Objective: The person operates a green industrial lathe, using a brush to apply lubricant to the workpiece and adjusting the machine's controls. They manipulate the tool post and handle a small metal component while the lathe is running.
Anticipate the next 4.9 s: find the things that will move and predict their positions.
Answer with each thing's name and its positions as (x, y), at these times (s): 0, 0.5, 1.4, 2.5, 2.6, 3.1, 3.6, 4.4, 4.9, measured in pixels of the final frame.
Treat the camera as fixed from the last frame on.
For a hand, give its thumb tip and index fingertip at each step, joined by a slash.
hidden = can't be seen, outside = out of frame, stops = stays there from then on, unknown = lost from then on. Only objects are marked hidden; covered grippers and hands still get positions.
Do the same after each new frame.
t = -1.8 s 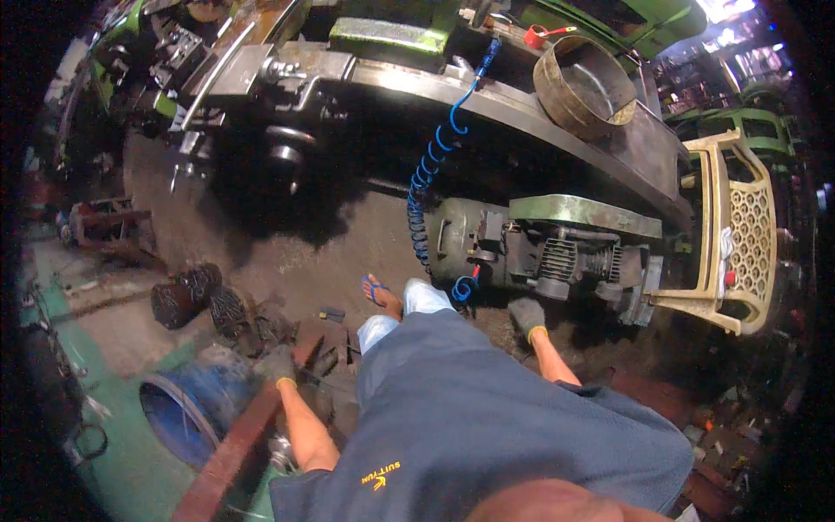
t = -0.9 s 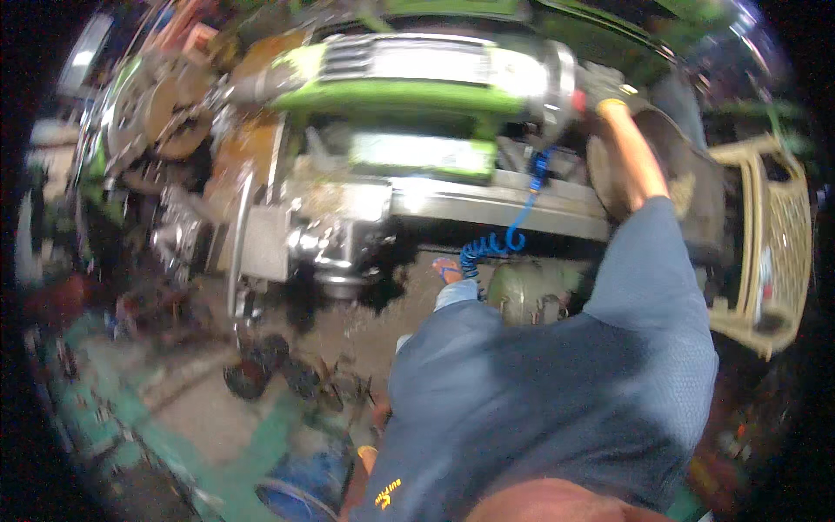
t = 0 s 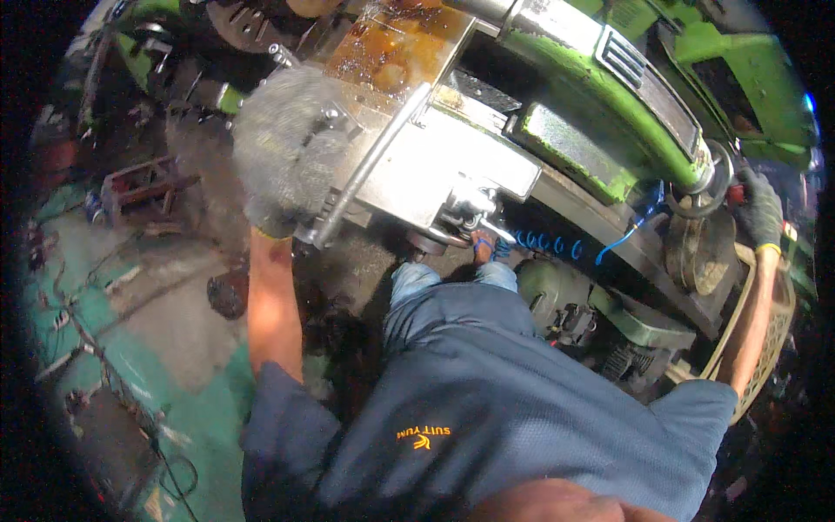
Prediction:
small red cup: (737, 194) (460, 164) (413, 158) (413, 158) (413, 158) (413, 158) (413, 158) (413, 158) (429, 104)
red-handled brush: (738, 167) (562, 150) (447, 139) (447, 139) (447, 139) (447, 139) (447, 139) (447, 139) (472, 83)
left hand: (339, 119)/(338, 87) (366, 131)/(350, 124) (303, 132)/(294, 113) (299, 123)/(288, 107) (299, 123)/(288, 107) (289, 124)/(276, 109) (285, 134)/(271, 117) (321, 129)/(321, 105) (161, 215)/(170, 206)
right hand: (742, 196)/(744, 172) (477, 170)/(468, 146) (675, 223)/(686, 222) (642, 143)/(663, 130) (641, 141)/(664, 127) (647, 138)/(667, 126) (682, 164)/(686, 173) (441, 200)/(473, 139) (424, 125)/(473, 87)

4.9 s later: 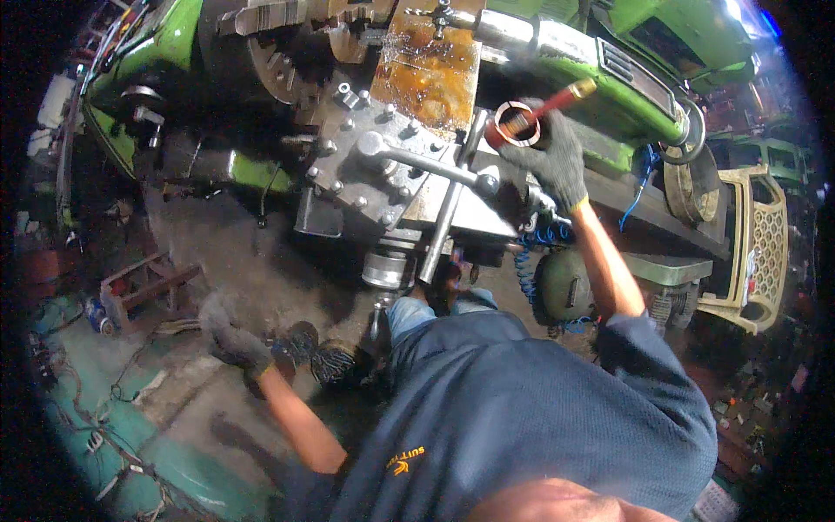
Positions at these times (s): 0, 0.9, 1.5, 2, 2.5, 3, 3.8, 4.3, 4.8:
small red cup: (514, 128) (417, 97) stops
red-handled brush: (548, 106) (425, 66) (433, 71) stops
left hand: (212, 310)/(218, 298) (359, 400)/(350, 399) (351, 388)/(345, 386) (215, 222)/(210, 212) (245, 169)/(247, 156) (254, 318)/(251, 317) (257, 199)/(260, 191) (239, 189)/(249, 158) (219, 193)/(235, 161)
right hand: (500, 148)/(523, 109) (424, 126)/(415, 89) (441, 109)/(437, 86) (518, 138)/(498, 134) (549, 135)/(531, 141) (624, 74)/(633, 77) (670, 108)/(684, 114) (211, 185)/(222, 144) (203, 188)/(217, 147)

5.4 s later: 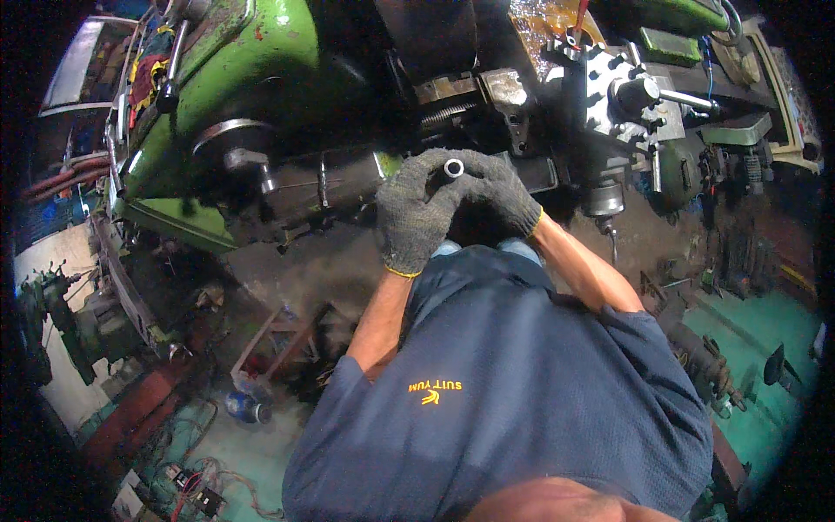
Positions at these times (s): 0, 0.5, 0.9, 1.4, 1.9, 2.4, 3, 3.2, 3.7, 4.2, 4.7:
small metal sleeve: (454, 168) (441, 169) (435, 165) (452, 168) (447, 166) (478, 183) (467, 177) (465, 175) (465, 175) (456, 171) (456, 175)
left hand: (461, 183)/(448, 156) (450, 186)/(439, 163) (445, 175)/(433, 153) (432, 169)/(438, 150) (438, 174)/(437, 152) (471, 194)/(467, 158) (463, 188)/(453, 150) (461, 187)/(450, 150) (466, 187)/(455, 152) (433, 167)/(451, 158) (436, 168)/(454, 160)
right hand: (450, 186)/(438, 166) (449, 189)/(438, 176) (456, 190)/(448, 177) (458, 187)/(454, 155) (464, 184)/(460, 162) (465, 190)/(458, 165) (467, 185)/(458, 161) (466, 185)/(457, 162) (464, 182)/(459, 160) (471, 186)/(469, 158) (471, 192)/(467, 164)

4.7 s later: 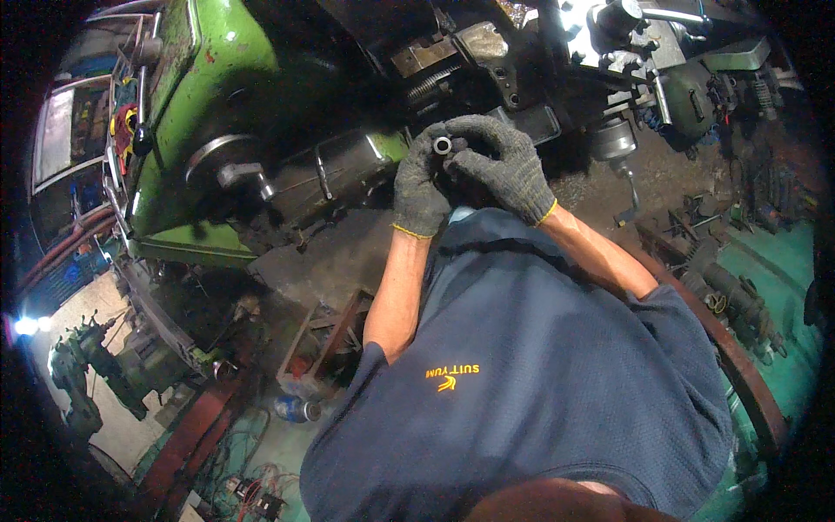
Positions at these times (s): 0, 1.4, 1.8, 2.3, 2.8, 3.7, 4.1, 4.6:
small metal sleeve: (444, 145) outside outside outside outside outside outside outside
T-handle chuck key: (322, 179) (318, 194) (320, 189) (321, 140) (318, 129) hidden hidden hidden
left hand: (424, 142)/(440, 129) (327, 162)/(313, 146) (319, 170)/(313, 167) (324, 162)/(312, 150) (322, 156)/(310, 143) unknown
right hand: (460, 159)/(450, 131) outside outside outside outside outside stops

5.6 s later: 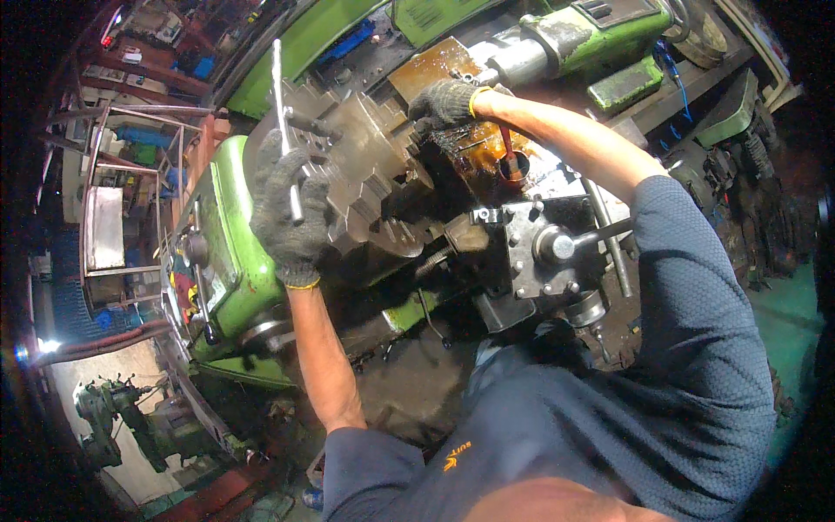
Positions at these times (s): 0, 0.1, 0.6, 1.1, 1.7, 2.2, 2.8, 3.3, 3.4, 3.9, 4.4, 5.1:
small metal sleeve: (410, 125) (405, 127) (411, 125) (401, 127) (421, 138) (421, 138) hidden hidden hidden hidden hidden hidden
T-handle chuck key: (286, 128) (278, 128) (297, 90) (270, 126) (289, 107) (283, 81) (307, 100) (327, 122) (324, 120) (316, 149) (314, 166) (302, 86)
long steel pipe: (607, 235) (607, 235) (607, 235) (607, 235) (607, 235) (595, 212) (610, 112) (518, 70) (508, 62) (483, 5) (450, 25) (467, 7)
left hand: (311, 178)/(295, 159) (295, 180)/(283, 163) (285, 117)/(280, 88) (333, 152)/(331, 143) (275, 117)/(283, 92) (304, 97)/(280, 86) (324, 115)/(299, 110) (334, 133)/(323, 117) (331, 133)/(321, 117) (344, 127)/(327, 128) (347, 143)/(324, 149) (335, 87)/(318, 76)
right hand: (418, 130)/(414, 119) (417, 130)/(414, 120) (422, 126)/(412, 116) (414, 127)/(410, 118) (600, 120)/(598, 114) (609, 263)/(608, 273) (653, 156)/(661, 163) (597, 98)/(608, 96) (590, 90)/(600, 87) outside outside (558, 2)/outside

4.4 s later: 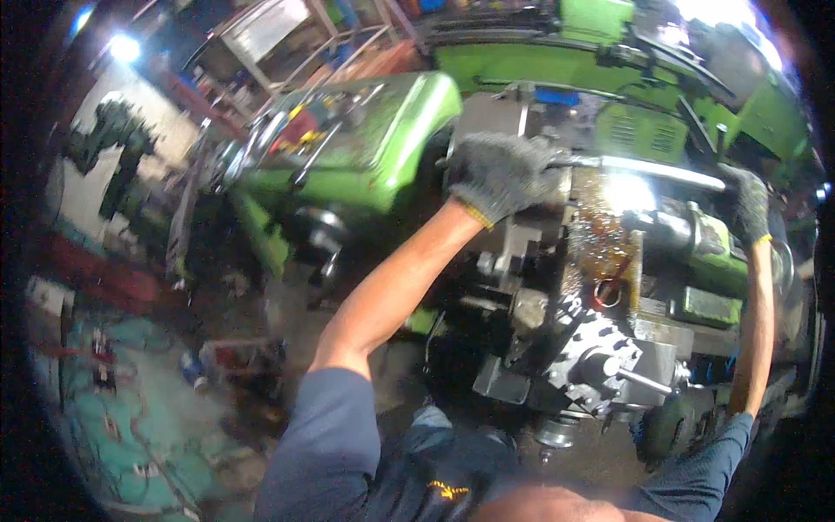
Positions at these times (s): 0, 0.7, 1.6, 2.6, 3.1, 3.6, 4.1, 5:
T-handle chuck key: (528, 162) (547, 103) (546, 112) (554, 113) (553, 110) (545, 237) (391, 295) (354, 288)
long steel pipe: (668, 172) (680, 169) (679, 188) (644, 254) (713, 370) (641, 417) (632, 404) (641, 373)
large round lathe chuck: (511, 202) (519, 198) (526, 185) (517, 208) (510, 209) stops
left hand: (564, 174)/(544, 160) (579, 132)/(570, 112) (567, 122)/(565, 110) (583, 139)/(590, 130) (568, 132)/(568, 116) (528, 199)/(534, 189) (393, 304)/(387, 297) (336, 217)/(341, 210)
right hand: (714, 190)/(718, 172) (732, 221)/(745, 225) (719, 221)/(739, 224) (683, 349)/(698, 355) (698, 408)/(702, 423) (625, 426)/(617, 443) (630, 414)/(619, 421) (636, 413)/(633, 409)

